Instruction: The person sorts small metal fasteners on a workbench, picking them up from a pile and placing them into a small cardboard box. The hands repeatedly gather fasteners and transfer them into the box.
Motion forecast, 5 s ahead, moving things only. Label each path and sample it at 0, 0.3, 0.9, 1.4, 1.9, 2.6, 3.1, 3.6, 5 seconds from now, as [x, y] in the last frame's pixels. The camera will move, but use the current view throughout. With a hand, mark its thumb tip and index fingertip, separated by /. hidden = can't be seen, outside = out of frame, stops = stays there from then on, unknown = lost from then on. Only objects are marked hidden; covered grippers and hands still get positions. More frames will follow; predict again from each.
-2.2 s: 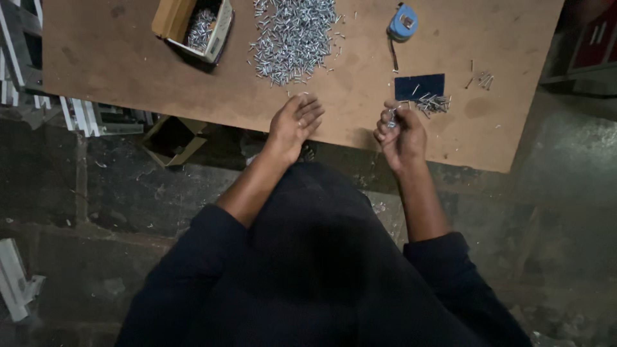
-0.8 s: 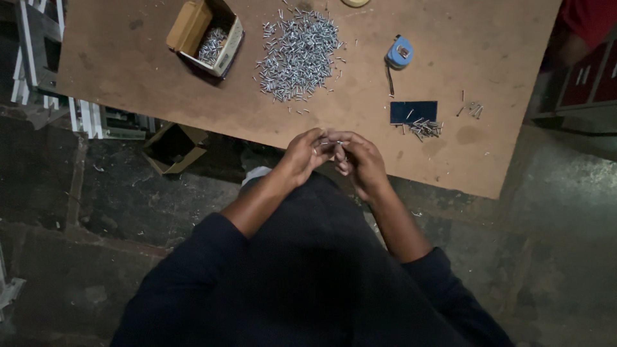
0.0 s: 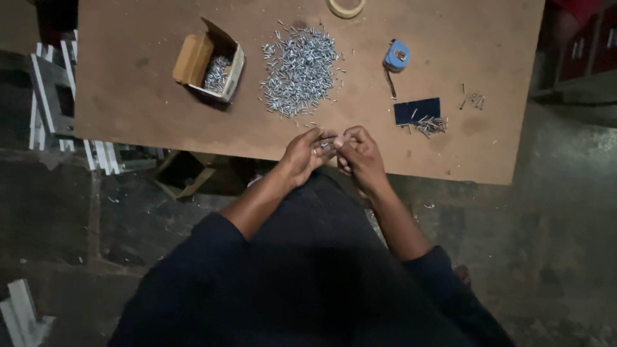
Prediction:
handful of small silver screws: [327, 146] [303, 132] [263, 123] [262, 120] [267, 119] [264, 123] [272, 128] [267, 127] hidden
left hand: [317, 129]/[332, 134] [296, 117]/[310, 122] [268, 112]/[284, 118] [269, 108]/[285, 115] [272, 108]/[288, 115] [268, 116]/[285, 116] [271, 112]/[289, 118] [272, 110]/[287, 123] [212, 112]/[215, 104]
right hand: [337, 141]/[344, 141] [318, 121]/[315, 121] [276, 119]/[265, 116] [283, 119]/[275, 117] [292, 126]/[285, 118] [296, 122]/[295, 118] [297, 135]/[299, 121] [273, 121]/[277, 99] [311, 86]/[310, 68]

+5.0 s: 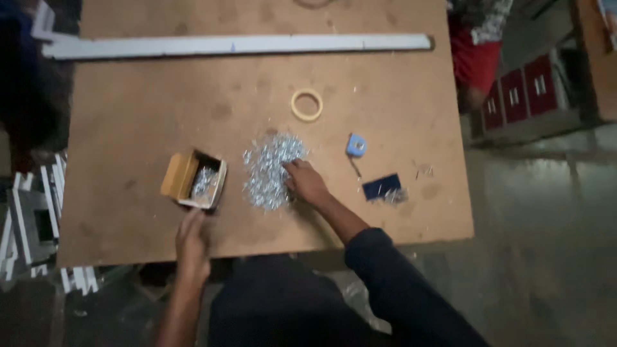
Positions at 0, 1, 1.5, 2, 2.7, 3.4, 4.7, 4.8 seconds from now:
handful of small silver screws: hidden [295, 159] [301, 198] [303, 230] [308, 231] [326, 237] [288, 252] [285, 253]
left hand: [199, 217]/[200, 208] [218, 251]/[221, 245] [255, 217]/[265, 212] [284, 214]/[294, 215] [280, 218]/[293, 217] [283, 219]/[298, 216] [254, 217]/[267, 215] [256, 220]/[269, 219]
right hand: [287, 179]/[284, 163] [291, 149]/[288, 145] [297, 187]/[291, 187] [301, 215]/[296, 219] [315, 219]/[302, 219] [328, 220]/[315, 224] [288, 236]/[280, 234] [280, 236]/[273, 235]

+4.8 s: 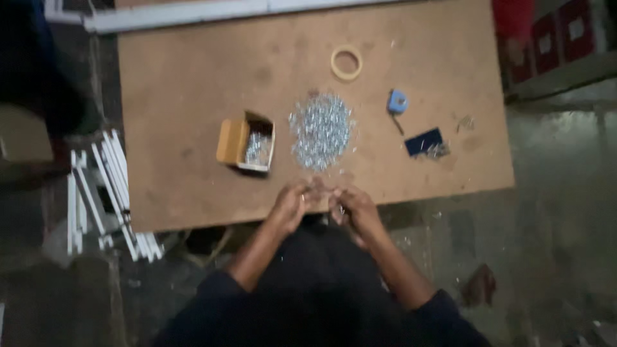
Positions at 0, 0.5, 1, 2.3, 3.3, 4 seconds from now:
handful of small silver screws: [340, 208] [325, 197] [319, 192] [331, 186] [359, 202] [365, 200]
left hand: [307, 180]/[318, 179] [312, 180]/[325, 181] [315, 177]/[330, 178] [318, 175]/[329, 173] [340, 190]/[349, 185] [352, 186]/[362, 187]
right hand: [339, 192]/[331, 192] [332, 187]/[318, 187] [326, 187]/[322, 186] [348, 189]/[341, 183] [373, 194]/[357, 200] [375, 189]/[367, 191]

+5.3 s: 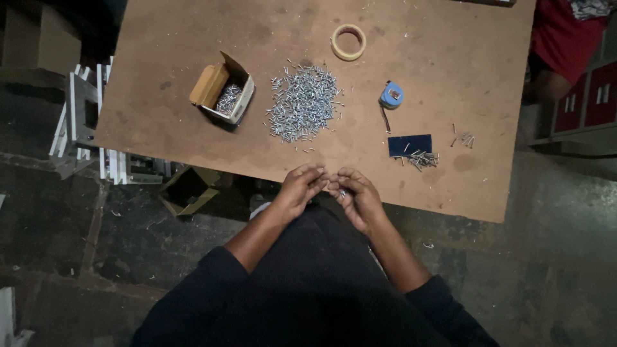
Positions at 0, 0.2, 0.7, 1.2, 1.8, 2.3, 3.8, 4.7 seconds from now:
handful of small silver screws: [330, 187] [333, 186] [315, 176] [318, 175] [312, 175] [298, 155] [271, 136] [269, 137]
left hand: [317, 170]/[323, 167] [317, 169]/[323, 167] [308, 165]/[316, 167] [312, 165]/[320, 166] [310, 166]/[316, 164] [297, 145]/[307, 145] [273, 123]/[279, 129] [271, 123]/[280, 127]
right hand: [343, 178]/[340, 173] [344, 174]/[336, 170] [338, 173]/[329, 174] [346, 174]/[337, 169] [347, 177]/[343, 169] [325, 148]/[320, 144] [289, 150]/[300, 137] [268, 143]/[271, 113]

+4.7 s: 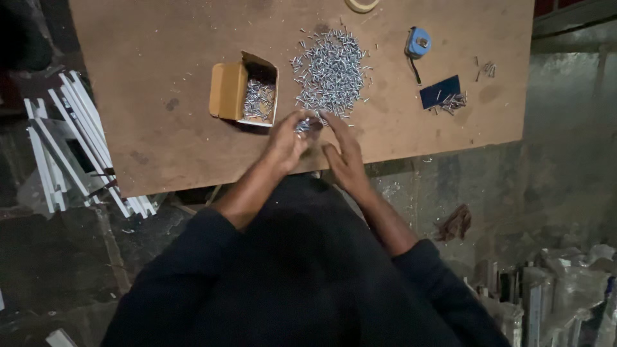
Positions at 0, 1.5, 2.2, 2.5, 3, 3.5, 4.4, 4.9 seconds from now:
handful of small silver screws: hidden hidden [377, 74] [370, 68] [371, 93] [374, 136] [400, 140] [390, 144]
left hand: [301, 110]/[311, 111] [283, 190]/[282, 180] [300, 167]/[300, 160] [304, 169]/[304, 161] [309, 155]/[310, 152] [352, 128]/[364, 125] [345, 129]/[354, 121] [347, 136]/[353, 130]
right hand: [327, 143]/[325, 112] [344, 82]/[337, 70] [381, 63]/[374, 53] [372, 45]/[368, 48] [371, 82]/[369, 73] [388, 131]/[386, 125] [397, 119]/[383, 125] [398, 126]/[380, 131]

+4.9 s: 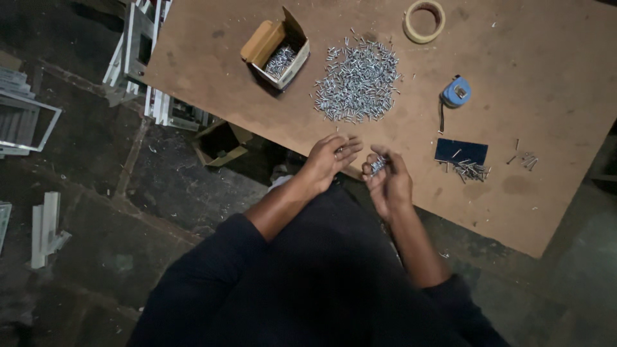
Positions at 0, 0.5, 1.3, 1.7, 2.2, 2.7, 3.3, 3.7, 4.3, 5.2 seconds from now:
handful of small silver screws: [377, 165] [353, 157] [366, 170] [349, 158] [348, 158] [346, 154] [339, 147] [344, 144] [349, 156] [339, 149]
left hand: [343, 138]/[353, 137] [346, 136]/[356, 142] [349, 148]/[357, 145] [347, 144]/[357, 145] [350, 143]/[361, 147] [348, 139]/[359, 143] [339, 133]/[349, 135] [345, 128]/[357, 131] [348, 140]/[359, 143] [337, 133]/[352, 139]
right hand: [392, 150]/[374, 148] [367, 147]/[355, 144] [376, 158]/[368, 152] [365, 153]/[364, 153] [357, 153]/[362, 159] [391, 153]/[384, 150] [380, 155]/[374, 145] [382, 139]/[372, 140] [359, 146]/[351, 146] [370, 152]/[378, 156]

